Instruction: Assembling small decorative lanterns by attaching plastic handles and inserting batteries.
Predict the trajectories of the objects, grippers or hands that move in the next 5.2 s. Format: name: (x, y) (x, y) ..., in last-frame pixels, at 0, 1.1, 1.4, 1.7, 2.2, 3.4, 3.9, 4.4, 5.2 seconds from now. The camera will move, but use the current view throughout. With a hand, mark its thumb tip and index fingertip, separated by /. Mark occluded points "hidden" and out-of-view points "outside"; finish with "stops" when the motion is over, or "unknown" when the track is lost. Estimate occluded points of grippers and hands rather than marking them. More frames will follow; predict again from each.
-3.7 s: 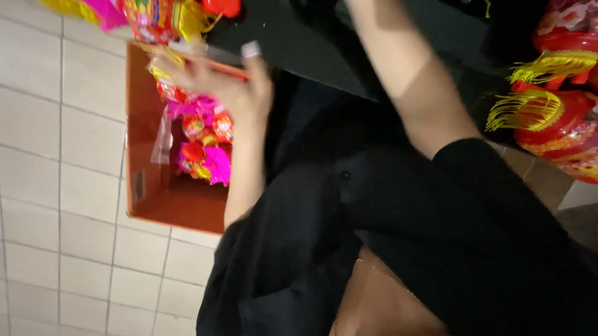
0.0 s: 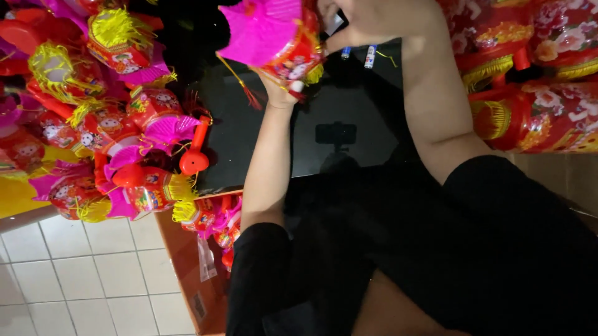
small red lantern with pink roof and yellow tassel: (280, 42) (265, 40) (268, 31) (321, 55) (332, 51) (336, 57) (321, 57) (332, 65) (336, 124)
red plastic handle tube: hidden hidden (373, 27) (365, 64) (369, 62) (365, 51) (400, 32) (377, 46) (396, 82)
left hand: (278, 73)/(263, 22) (244, 59)/(259, 25) (245, 40)/(270, 11) (295, 34)/(321, 25) (343, 65)/(344, 44) (325, 67)/(309, 18) (298, 57)/(300, 30) (330, 82)/(299, 39) (326, 121)/(305, 94)

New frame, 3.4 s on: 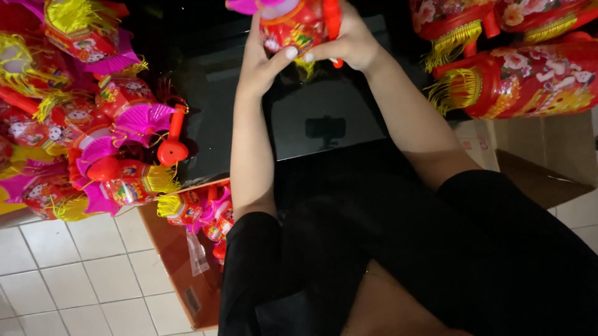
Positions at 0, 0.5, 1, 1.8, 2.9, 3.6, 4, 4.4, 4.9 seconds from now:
small red lantern with pink roof and yellow tassel: (292, 26) (285, 33) (295, 38) (296, 98) (244, 78) (203, 57) stops
red plastic handle tube: (334, 30) (368, 8) (345, 23) (364, 57) (339, 51) (347, 43) (344, 51) (331, 39) (324, 32)
left hand: (295, 49)/outside (268, 41)/(269, 13) (302, 65)/(267, 21) (301, 104)/(276, 76) (228, 83)/(241, 73) (334, 23)/(339, 13) (332, 36)/(341, 15) (316, 30)/(318, 12) (302, 20)/(301, 5)
right hand: (303, 57)/(297, 17) outside/(358, 1) (344, 34)/(342, 12) (372, 82)/(358, 55) (344, 39)/(320, 47) (345, 42)/(333, 33) (345, 42)/(333, 52) (341, 43)/(331, 42) (339, 45)/(335, 45)

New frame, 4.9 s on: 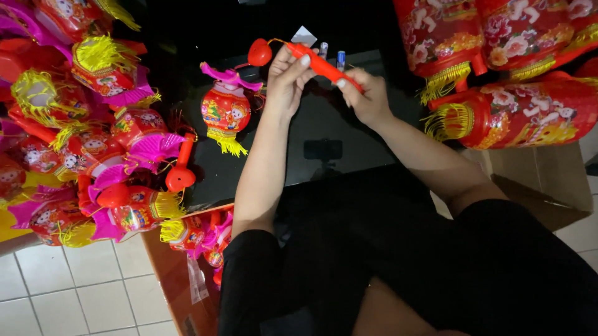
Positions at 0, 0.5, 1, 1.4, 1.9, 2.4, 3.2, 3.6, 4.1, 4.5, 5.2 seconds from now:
red plastic handle tube: (327, 70) (329, 63) (332, 62) (350, 48) (280, 71) (289, 68) (298, 73) (299, 74) (294, 68) (297, 69) (298, 71)
blue and white AA battery: (323, 50) (323, 50) (323, 50) (323, 50) (323, 50) (323, 43) (322, 30) (323, 30) hidden hidden hidden
blue and white AA battery: (341, 60) (341, 60) (341, 60) (341, 60) (341, 60) (341, 60) (341, 60) (341, 60) (341, 60) (334, 66) (322, 33)
left hand: (308, 60)/(307, 48) (305, 56)/(304, 45) (305, 55)/(305, 43) (287, 50)/(291, 50) (270, 43)/(269, 47) (292, 44)/(285, 50) (307, 63)/(287, 59) (309, 65)/(288, 59) (303, 60)/(282, 56) (304, 59)/(285, 57) (309, 63)/(287, 58)
right hand: (341, 81)/(337, 82) (347, 73)/(346, 71) (346, 74)/(348, 65) (357, 68)/(367, 62) (341, 60)/(343, 47) (317, 50)/(322, 43) (331, 23)/(332, 11) (331, 26)/(333, 16) (325, 41)/(341, 27) (330, 45)/(331, 45) (335, 18)/(329, 15)

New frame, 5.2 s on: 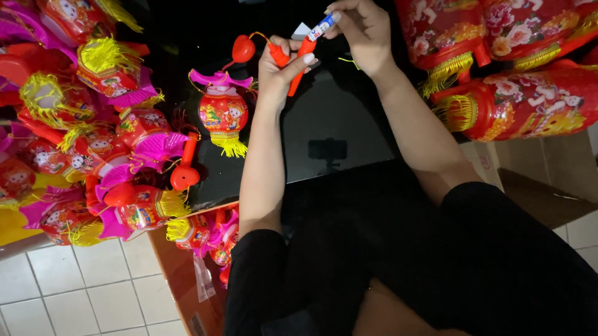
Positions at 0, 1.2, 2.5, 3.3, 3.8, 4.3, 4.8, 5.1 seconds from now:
red plastic handle tube: (300, 67) (303, 70) (303, 69) (298, 59) (294, 55) stops
blue and white AA battery: (322, 27) (329, 31) (337, 41) (298, 30) (267, 39) (267, 39) hidden hidden
left hand: (311, 59)/(288, 55) (313, 62)/(290, 57) (314, 64)/(291, 58) (300, 52)/(279, 54) (248, 43)/(254, 39) (248, 41)/(257, 28) (262, 40)/(264, 28) (268, 36)/(271, 31)
right hand: (336, 13)/(330, 10) (323, 39)/(324, 25) (322, 42)/(325, 44) (298, 73)/(305, 16) (301, 65)/(291, 45) (301, 63)/(296, 41) stops

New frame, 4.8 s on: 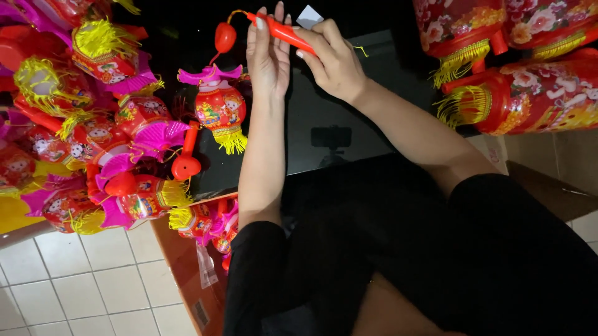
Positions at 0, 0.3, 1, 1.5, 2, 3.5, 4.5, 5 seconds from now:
small red lantern with pink roof and yellow tassel: (221, 107) (221, 107) (221, 107) (221, 107) (206, 86) (215, 66) (330, 19) (324, 37)
red plastic handle tube: (292, 36) (295, 38) (310, 43) (311, 48) (315, 48) (314, 61) (340, 19) (356, 2)
left hand: (261, 24)/(264, 11) (268, 20)/(271, 15) (279, 27)/(279, 7) (292, 38)/(284, 8) (291, 36)/(286, 8) (290, 49)/(300, 27) (305, 55)/outside (303, 48)/(263, 29)
right hand: (303, 49)/(296, 29) (305, 48)/(300, 28) (315, 29)/(299, 49) (313, 35)/(307, 50) (317, 31)/(303, 45) (310, 39)/(310, 71) (345, 11)/(330, 34) outside/(343, 16)

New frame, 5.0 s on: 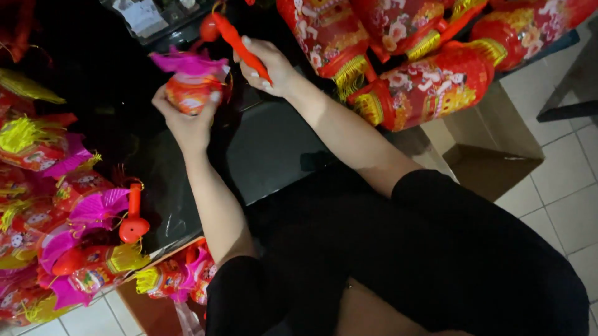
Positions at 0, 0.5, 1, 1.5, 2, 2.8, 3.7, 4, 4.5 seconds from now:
small red lantern with pink roof and yellow tassel: (194, 89) (204, 105) (223, 122) (226, 128) (232, 149) (224, 127) (226, 133) (224, 128) (237, 99)
red plastic handle tube: (243, 49) (253, 93) (279, 115) (264, 112) (268, 131) (270, 126) (268, 124) (264, 110) (283, 91)
left hand: (213, 95)/(173, 88) (179, 123)/(212, 95) (221, 150)/(226, 119) (235, 154)/(200, 114) (242, 158)/(209, 178) (208, 144)/(218, 123) (206, 155)/(204, 125) (254, 153)/(246, 127) (221, 144)/(214, 125)
right hand: (245, 41)/(237, 62) (249, 75)/(237, 91) (272, 93)/(257, 109) (265, 110)/(261, 105) (271, 146)/(275, 136) (271, 101)/(255, 103) (255, 129)/(242, 115) (240, 136)/(229, 110) (263, 93)/(258, 78)

